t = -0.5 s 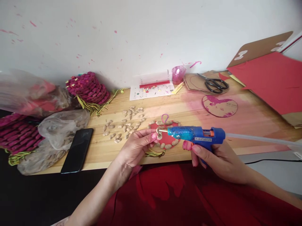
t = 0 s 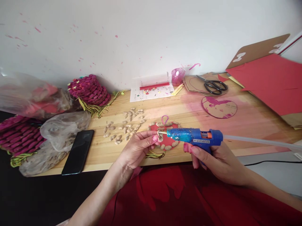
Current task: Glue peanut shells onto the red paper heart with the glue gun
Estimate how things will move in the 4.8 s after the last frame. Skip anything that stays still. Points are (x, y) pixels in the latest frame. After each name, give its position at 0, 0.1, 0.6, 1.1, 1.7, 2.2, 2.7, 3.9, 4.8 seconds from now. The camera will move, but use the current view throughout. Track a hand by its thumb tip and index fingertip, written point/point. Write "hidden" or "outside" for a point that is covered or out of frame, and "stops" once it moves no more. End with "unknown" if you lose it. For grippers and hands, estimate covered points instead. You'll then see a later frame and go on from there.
blue hot glue gun: (197, 138) (197, 138) (197, 137) (196, 137) (197, 138) (196, 141) (195, 141) (195, 140) (199, 122)
peanut shell half: (160, 137) (160, 137) (160, 136) (159, 136) (157, 134) (155, 132) (155, 131) (154, 131) (160, 132)
left hand: (161, 137)/(159, 136) (161, 137)/(159, 136) (161, 137)/(159, 135) (160, 137)/(158, 135) (157, 135)/(156, 134) (156, 134)/(152, 135) (155, 134)/(152, 134) (154, 135)/(151, 135) (155, 133)/(158, 132)
right hand: (190, 146)/(193, 157) (190, 146)/(192, 156) (190, 145)/(190, 153) (190, 146)/(192, 155) (190, 147)/(192, 156) (190, 151)/(196, 168) (188, 150)/(195, 166) (188, 149)/(195, 164) (192, 125)/(186, 132)

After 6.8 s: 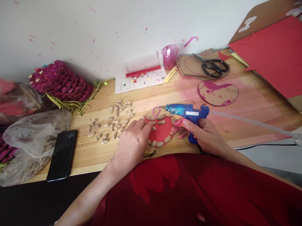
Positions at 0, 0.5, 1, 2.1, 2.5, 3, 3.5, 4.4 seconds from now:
left hand: (148, 131)/(152, 129) (147, 131)/(152, 131) (139, 131)/(150, 125) (150, 139)/(154, 128) stops
right hand: (181, 120)/(176, 126) (181, 120)/(176, 126) (181, 120)/(177, 126) (179, 122)/(177, 127) (179, 122)/(183, 128) (177, 123)/(183, 129) (178, 122)/(182, 127) (178, 123)/(181, 125)

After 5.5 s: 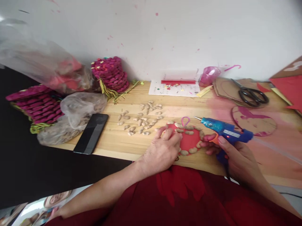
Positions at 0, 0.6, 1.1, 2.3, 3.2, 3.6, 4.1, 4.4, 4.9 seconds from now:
peanut shell half: (126, 117) hidden hidden hidden hidden hidden hidden hidden (135, 117)
left hand: (176, 145)/(179, 140) (156, 126)/(162, 122) (124, 115)/(127, 114) (124, 115)/(127, 114) (126, 116)/(130, 114) (126, 116)/(129, 116) (129, 117)/(131, 118) (129, 117)/(131, 119) (134, 118)/(136, 118)
right hand: (215, 136)/(207, 140) (217, 136)/(209, 141) (215, 137)/(212, 144) (214, 138)/(210, 142) (213, 138)/(209, 140) (213, 138)/(209, 141) (213, 139)/(207, 139) (214, 138)/(208, 140) (216, 136)/(210, 144)

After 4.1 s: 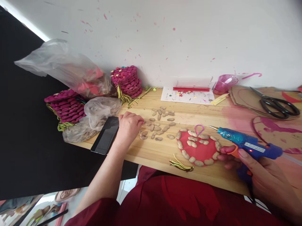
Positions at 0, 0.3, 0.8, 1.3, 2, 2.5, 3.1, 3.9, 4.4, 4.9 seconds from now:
blue hot glue gun: (249, 146) (250, 146) (250, 145) (253, 147) (264, 173) (262, 173) (262, 172) (262, 170) (261, 170) (262, 172)
peanut shell half: hidden hidden (148, 122) (195, 143) (202, 150) (201, 150) (201, 151) (201, 149) (199, 148) (197, 144)
left hand: (141, 121)/(143, 123) (141, 121)/(143, 123) (147, 123)/(148, 123) (199, 146)/(191, 143) (207, 151)/(198, 147) (206, 152)/(197, 148) (206, 153)/(197, 148) (206, 151)/(197, 146) (204, 151)/(196, 145) (202, 148)/(193, 146)
right hand: (233, 151)/(225, 151) (234, 150)/(225, 151) (236, 148)/(228, 155) (243, 153)/(229, 157) (253, 183)/(248, 199) (253, 184)/(248, 200) (251, 181)/(245, 193) (253, 179)/(244, 185) (253, 178)/(250, 197) (250, 182)/(243, 191)

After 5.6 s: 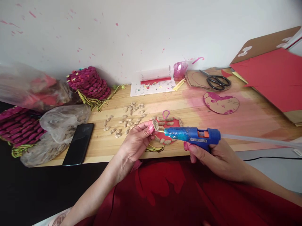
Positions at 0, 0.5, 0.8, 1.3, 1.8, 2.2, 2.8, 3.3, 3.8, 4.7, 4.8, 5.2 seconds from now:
blue hot glue gun: (195, 136) (198, 136) (198, 136) (198, 134) (204, 119) (200, 115) stops
peanut shell half: (155, 125) (156, 125) (156, 125) (157, 124) (160, 124) (171, 129) (172, 128) (172, 127) (172, 128) (172, 127) (173, 128) hidden
left hand: (157, 126)/(155, 127) (158, 126)/(155, 128) (158, 127)/(156, 128) (158, 126)/(154, 129) (161, 125)/(158, 124) (169, 130)/(171, 130) (171, 128)/(172, 128) stops
right hand: (189, 145)/(193, 159) (190, 145)/(195, 160) (191, 145)/(196, 159) (191, 144)/(195, 157) (195, 125)/(192, 134) (193, 118)/(187, 123) (194, 118)/(186, 123) (193, 118)/(186, 124) stops

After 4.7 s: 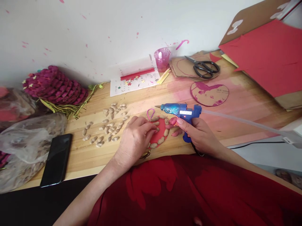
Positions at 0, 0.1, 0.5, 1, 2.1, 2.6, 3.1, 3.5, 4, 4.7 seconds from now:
left hand: (154, 128)/(157, 129) (154, 128)/(156, 129) (154, 128)/(156, 131) (156, 128)/(156, 130) (140, 135)/(149, 128) (148, 140)/(157, 129) (152, 140)/(156, 130) (141, 140)/(145, 138) (117, 135)/(120, 134) (88, 128)/(96, 123)

